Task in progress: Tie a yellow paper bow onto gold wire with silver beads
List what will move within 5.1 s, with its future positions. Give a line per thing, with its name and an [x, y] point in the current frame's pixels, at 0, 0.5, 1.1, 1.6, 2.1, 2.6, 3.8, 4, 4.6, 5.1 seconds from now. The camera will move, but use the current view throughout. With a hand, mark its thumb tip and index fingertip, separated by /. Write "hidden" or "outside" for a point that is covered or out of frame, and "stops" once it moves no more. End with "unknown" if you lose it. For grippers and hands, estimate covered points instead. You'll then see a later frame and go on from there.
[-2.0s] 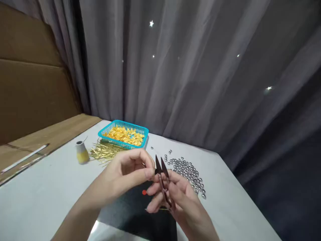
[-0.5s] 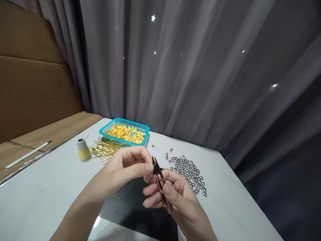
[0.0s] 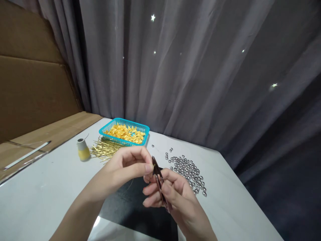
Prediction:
pink thread snips: [160, 182] [160, 181] [159, 181] [159, 182] [172, 151] [158, 168] [161, 170] stops
thin yellow thread: [153, 166] [153, 166] [153, 166] [153, 166] [134, 182] [135, 180] [131, 181] stops
right hand: [162, 184]/[150, 182] [161, 183]/[150, 181] [161, 183]/[150, 181] [159, 184]/[151, 181] [171, 155]/[169, 153] [158, 169]/[159, 164] unknown

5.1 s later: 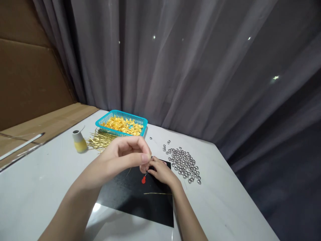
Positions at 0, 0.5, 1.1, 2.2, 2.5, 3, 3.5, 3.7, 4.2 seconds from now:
red needle threader: [144, 180] [141, 182] [155, 173] [146, 180] [137, 179] hidden hidden hidden hidden
left hand: [152, 155]/[146, 164] [153, 156]/[145, 166] [141, 180]/[140, 183] [142, 197]/[143, 202] stops
right hand: [149, 171]/[147, 172] [144, 173]/[143, 175] [142, 175]/[143, 174] [152, 178]/[151, 179] [156, 184]/[154, 182] [155, 186]/[157, 185] stops

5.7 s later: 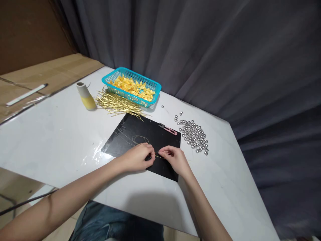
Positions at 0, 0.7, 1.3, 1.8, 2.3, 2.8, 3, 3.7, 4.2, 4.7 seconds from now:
red needle threader: [150, 155] [152, 152] [157, 155] hidden hidden hidden hidden hidden hidden hidden
thin yellow thread: [139, 140] [142, 140] [145, 140] stops
left hand: [152, 158]/[153, 161] [161, 155]/[160, 157] [159, 158]/[162, 160] stops
right hand: [159, 153]/[159, 153] [163, 149]/[162, 149] [169, 155]/[173, 153] [169, 156]/[173, 154] [168, 159]/[172, 156] stops

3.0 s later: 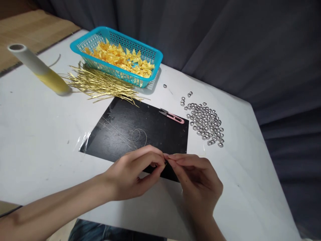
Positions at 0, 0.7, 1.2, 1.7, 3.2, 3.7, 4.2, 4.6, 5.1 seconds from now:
thin yellow thread: [137, 138] [138, 138] [138, 138] [138, 138] [137, 138] [136, 139] [106, 136] hidden hidden
left hand: [157, 166]/[162, 170] [158, 165]/[163, 170] [157, 167]/[162, 171] [158, 166]/[162, 170] [158, 166]/[164, 172] [158, 165]/[162, 172] [169, 164]/[174, 171] unknown
right hand: [172, 164]/[179, 164] [172, 166]/[179, 166] [171, 166]/[179, 166] [172, 165]/[180, 165] [170, 163]/[176, 162] [167, 160]/[166, 159] [179, 152]/[177, 150] unknown

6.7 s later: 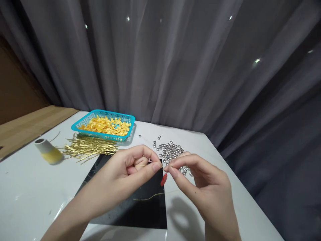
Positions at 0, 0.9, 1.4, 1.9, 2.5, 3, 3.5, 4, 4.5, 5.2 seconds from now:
thin yellow thread: [150, 163] [149, 167] [148, 167] [149, 166] [148, 166] [149, 167] [150, 168] [150, 167] [158, 165] [159, 164]
left hand: [161, 159]/[156, 171] [162, 164]/[159, 170] [162, 166]/[159, 172] [162, 164]/[160, 171] [163, 163]/[160, 171] [163, 165]/[160, 173] [163, 168]/[159, 175] [161, 167]/[158, 174] [162, 159]/[158, 175] [158, 153]/[147, 170]
right hand: [169, 169]/[171, 173] [167, 171]/[165, 175] [167, 173]/[166, 176] [168, 173]/[167, 175] [168, 172]/[166, 172] [169, 173]/[167, 175] [169, 174]/[167, 177] [172, 172]/[170, 174] [170, 169]/[168, 172] [170, 170]/[167, 173]

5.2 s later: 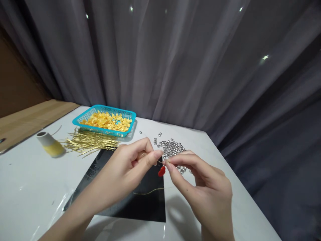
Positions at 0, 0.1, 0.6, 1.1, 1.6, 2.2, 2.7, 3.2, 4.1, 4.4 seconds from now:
red needle threader: [161, 171] [161, 171] [161, 169] [160, 174] [169, 167] [163, 162] hidden hidden [162, 146] [162, 146]
thin yellow thread: [160, 161] [160, 160] [160, 159] [161, 156] [170, 157] [169, 149] [165, 146] [164, 148] [167, 153] [168, 155]
left hand: [160, 150]/[149, 166] [161, 149]/[147, 166] [161, 147]/[146, 169] [159, 158]/[155, 169] [168, 157]/[159, 175] [167, 149]/[159, 167] [162, 146]/[155, 164] [163, 145]/[154, 164] [165, 147]/[158, 166] [167, 152]/[163, 165]
right hand: [171, 167]/[169, 169] [170, 165]/[169, 169] [168, 162]/[168, 165] [166, 162]/[167, 164] [176, 155]/[179, 156] [173, 151]/[172, 150] [180, 148]/[182, 143] [169, 157]/[166, 149] [172, 156]/[166, 160] [175, 155]/[171, 161]

